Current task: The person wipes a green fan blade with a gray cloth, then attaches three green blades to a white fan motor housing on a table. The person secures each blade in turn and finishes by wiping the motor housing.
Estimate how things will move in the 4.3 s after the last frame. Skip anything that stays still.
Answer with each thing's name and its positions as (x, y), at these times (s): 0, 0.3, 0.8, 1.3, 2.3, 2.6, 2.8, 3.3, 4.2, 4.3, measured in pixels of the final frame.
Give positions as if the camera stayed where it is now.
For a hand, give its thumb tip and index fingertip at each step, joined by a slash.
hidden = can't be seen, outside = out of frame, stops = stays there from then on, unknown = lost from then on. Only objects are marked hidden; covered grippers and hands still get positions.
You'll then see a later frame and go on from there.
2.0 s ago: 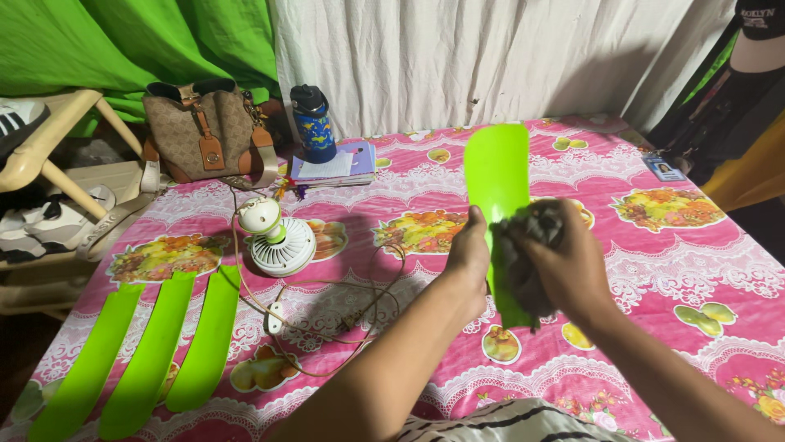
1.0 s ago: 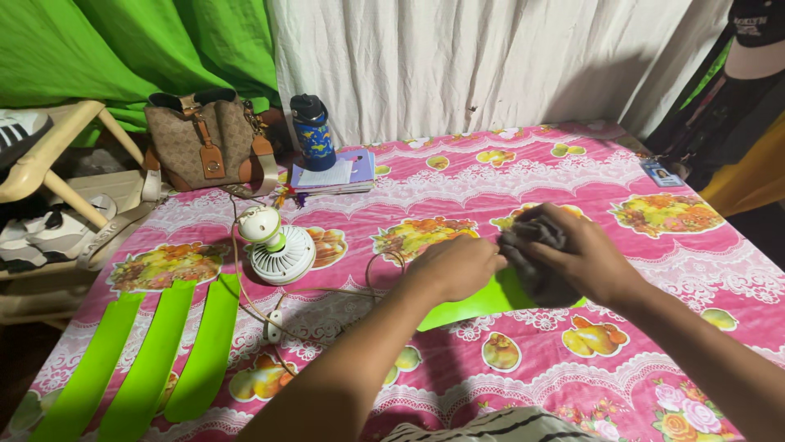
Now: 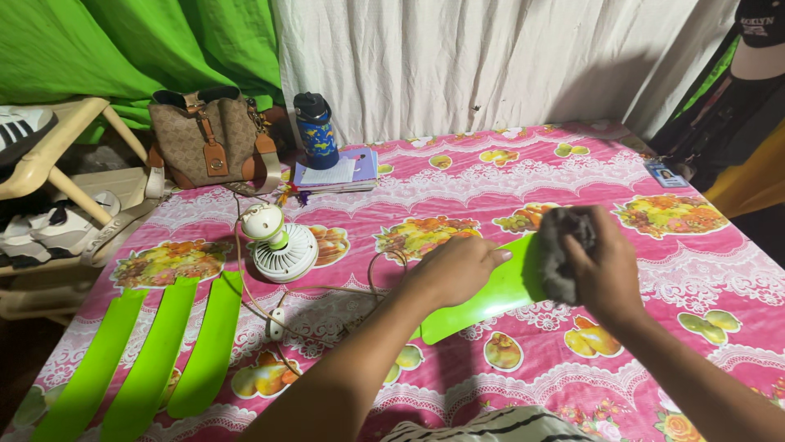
green fan blade: (493, 285) (503, 287) (511, 244) (442, 222) (452, 227) (466, 240) (481, 245) (509, 286) (483, 289) (480, 285)
gray cloth: (562, 253) (591, 256) (548, 248) (553, 299) (535, 279) (566, 287) (546, 238) (523, 240) (554, 250) (561, 244)
left hand: (507, 254)/(490, 267) (499, 262)/(488, 275) (495, 236)/(512, 241) (415, 227)/(428, 224) (432, 232)/(445, 226) (442, 225)/(458, 226) (465, 233)/(488, 231) (495, 245)/(511, 249) (482, 265)/(476, 261) (480, 262)/(473, 261)
right hand: (567, 236)/(577, 216) (611, 237)/(607, 233) (549, 226)/(548, 223) (531, 282)/(534, 270) (515, 278)/(509, 259) (535, 287)/(520, 258) (521, 241)/(529, 210) (516, 233)/(532, 211) (536, 244)/(537, 222) (548, 235)/(550, 216)

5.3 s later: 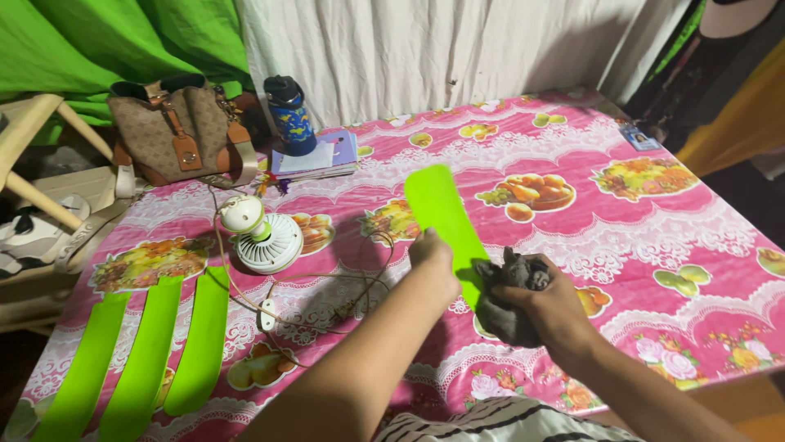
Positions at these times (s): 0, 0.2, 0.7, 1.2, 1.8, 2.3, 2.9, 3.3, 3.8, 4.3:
green fan blade: (454, 236) (440, 258) (487, 256) (487, 258) (382, 257) (427, 289) (488, 328) (542, 324) (586, 338) (586, 338)
gray cloth: (508, 297) (546, 318) (612, 292) (627, 301) (641, 300) stops
white fan motor housing: (260, 235) (260, 235) (260, 235) (260, 235) (260, 235) (260, 235) (269, 234) (326, 217) (448, 238) (492, 244)
left hand: (429, 229)/(443, 230) (411, 253)/(431, 249) (446, 250)/(454, 255) (437, 255)/(450, 257) (401, 267)/(406, 267) (251, 253)/(228, 240) (287, 231)/(259, 204) (316, 189)/(305, 186) (441, 193)/(431, 192) (489, 202)/(458, 183)
right hand: (495, 289)/(506, 272) (529, 316)/(532, 294) (613, 293)/(614, 264) (603, 296)/(598, 257) (423, 247)/(406, 252) (462, 259)/(455, 275) (477, 305)/(483, 311) (518, 301)/(528, 289) (526, 274)/(539, 260) (515, 252)/(492, 262)

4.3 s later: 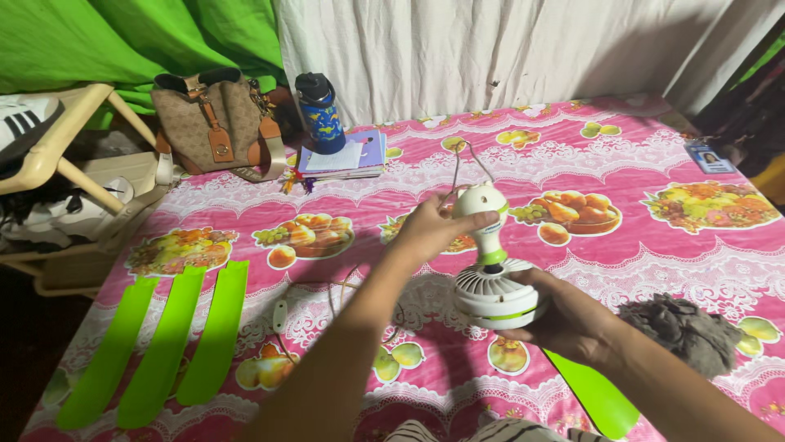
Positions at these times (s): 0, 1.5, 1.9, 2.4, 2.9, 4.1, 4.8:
green fan blade: (589, 383) (585, 348) (600, 322) (640, 325) (676, 308) (634, 338) (644, 324)
white fan motor housing: (493, 262) (465, 220) (439, 191) (448, 178) (461, 171) (467, 192) (474, 188)
left hand: (493, 217)/(468, 192) (446, 231)/(468, 234) (433, 202)/(436, 205) (444, 190)/(442, 198) (458, 184)/(455, 192) (465, 205)/(451, 212) (476, 203)/(457, 209)
right hand: (519, 272)/(495, 278) (566, 307)/(565, 294) (554, 266)/(565, 272) (570, 259)/(567, 224) (602, 229)/(551, 236) (552, 257)/(550, 256) (551, 249)/(552, 252)

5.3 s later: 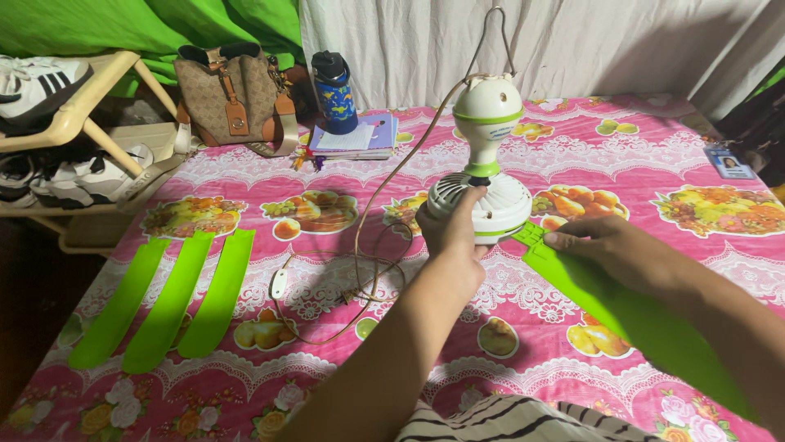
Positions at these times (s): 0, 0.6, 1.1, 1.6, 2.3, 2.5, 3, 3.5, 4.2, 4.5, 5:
green fan blade: (632, 313) (635, 320) (622, 326) (608, 326) (614, 324) (621, 317) (630, 314) (619, 316) (633, 319) stops
white fan motor housing: (482, 171) (505, 179) (475, 165) (480, 165) (485, 160) (488, 159) (486, 157) (482, 162) (489, 164) stops
left hand: (484, 190)/(438, 197) (497, 194)/(462, 192) (473, 183)/(440, 194) (481, 181)/(433, 193) (484, 172)/(437, 182) (486, 176)/(436, 185) (485, 174)/(437, 183) (481, 179)/(436, 188) (488, 181)/(437, 189) stops
right hand: (549, 237)/(550, 256) (544, 251)/(550, 270) (553, 230)/(553, 258) (546, 232)/(555, 259) (540, 232)/(549, 260) (545, 228)/(549, 257) (550, 221)/(553, 243) (544, 226)/(552, 249) stops

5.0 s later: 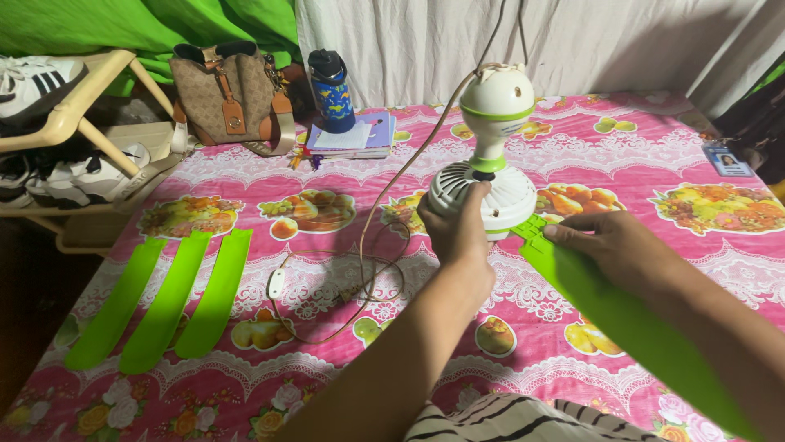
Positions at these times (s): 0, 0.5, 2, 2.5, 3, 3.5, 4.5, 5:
green fan blade: (632, 319) (615, 324) (653, 277) (571, 226) (516, 285) (523, 280) (513, 269) (513, 269)
white fan motor housing: (488, 165) (491, 164) (467, 205) (414, 224) (407, 231) (428, 245) (407, 243) (407, 243)
green fan blade: (217, 295) (217, 295) (217, 295) (217, 295) (217, 295) (232, 297) (343, 299) (487, 324)
left hand: (486, 182)/(435, 186) (488, 182)/(437, 182) (476, 226)/(461, 216) (426, 238)/(411, 240) (364, 265)/(362, 274) (271, 276)/(254, 250) (370, 271)/(295, 246) (481, 278)/(475, 269)
right hand: (544, 227)/(552, 252) (543, 228)/(545, 256) (525, 234)/(530, 233) (481, 257)/(481, 293) (432, 252)/(411, 272) (445, 272)/(439, 279) (414, 272)/(399, 287) (482, 282)/(457, 295)

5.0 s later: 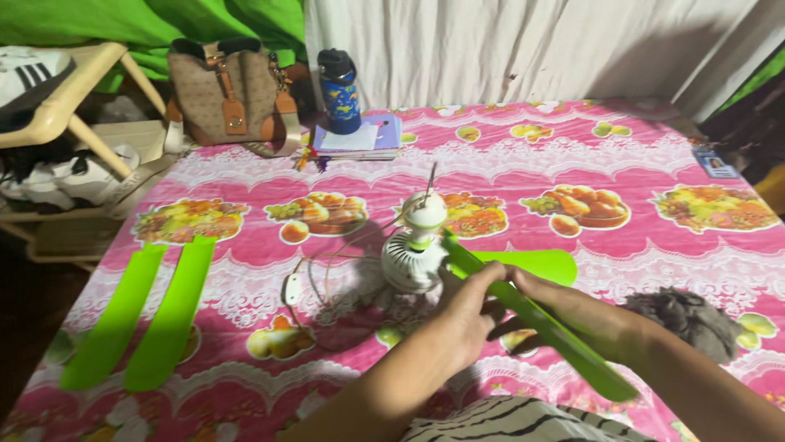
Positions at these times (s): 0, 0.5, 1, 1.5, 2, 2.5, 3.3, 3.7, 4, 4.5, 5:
green fan blade: (521, 266) (521, 266) (524, 256) (597, 119) (597, 118) (612, 121) (619, 119) (632, 133) (627, 131) (613, 133) (611, 138)
white fan motor housing: (417, 246) (417, 246) (430, 242) (482, 151) (490, 140) (505, 135) (500, 133) (520, 137) (517, 132) (523, 139) (519, 145)
green fan blade: (535, 316) (589, 325) (581, 338) (640, 287) (660, 284) (670, 284) (679, 270) (683, 267) (678, 270) (679, 271) (683, 276)
left hand: (512, 273)/(501, 265) (402, 249)/(359, 269) (420, 251)/(423, 265) (476, 173)/(466, 174) (490, 156)/(479, 160) (497, 164)/(456, 163) (493, 160)/(476, 156) (508, 163)/(473, 159) (506, 158)/(475, 158) (514, 167)/(467, 167) (512, 171)/(494, 170)
right hand: (517, 277)/(483, 292) (551, 280)/(551, 282) (525, 303)/(527, 311) (577, 229)/(562, 194) (582, 227)/(570, 187) (586, 228)/(569, 192) (599, 219)/(583, 193) (604, 220)/(583, 196) (600, 217)/(583, 192) (600, 219)/(577, 195) (591, 222)/(571, 199)

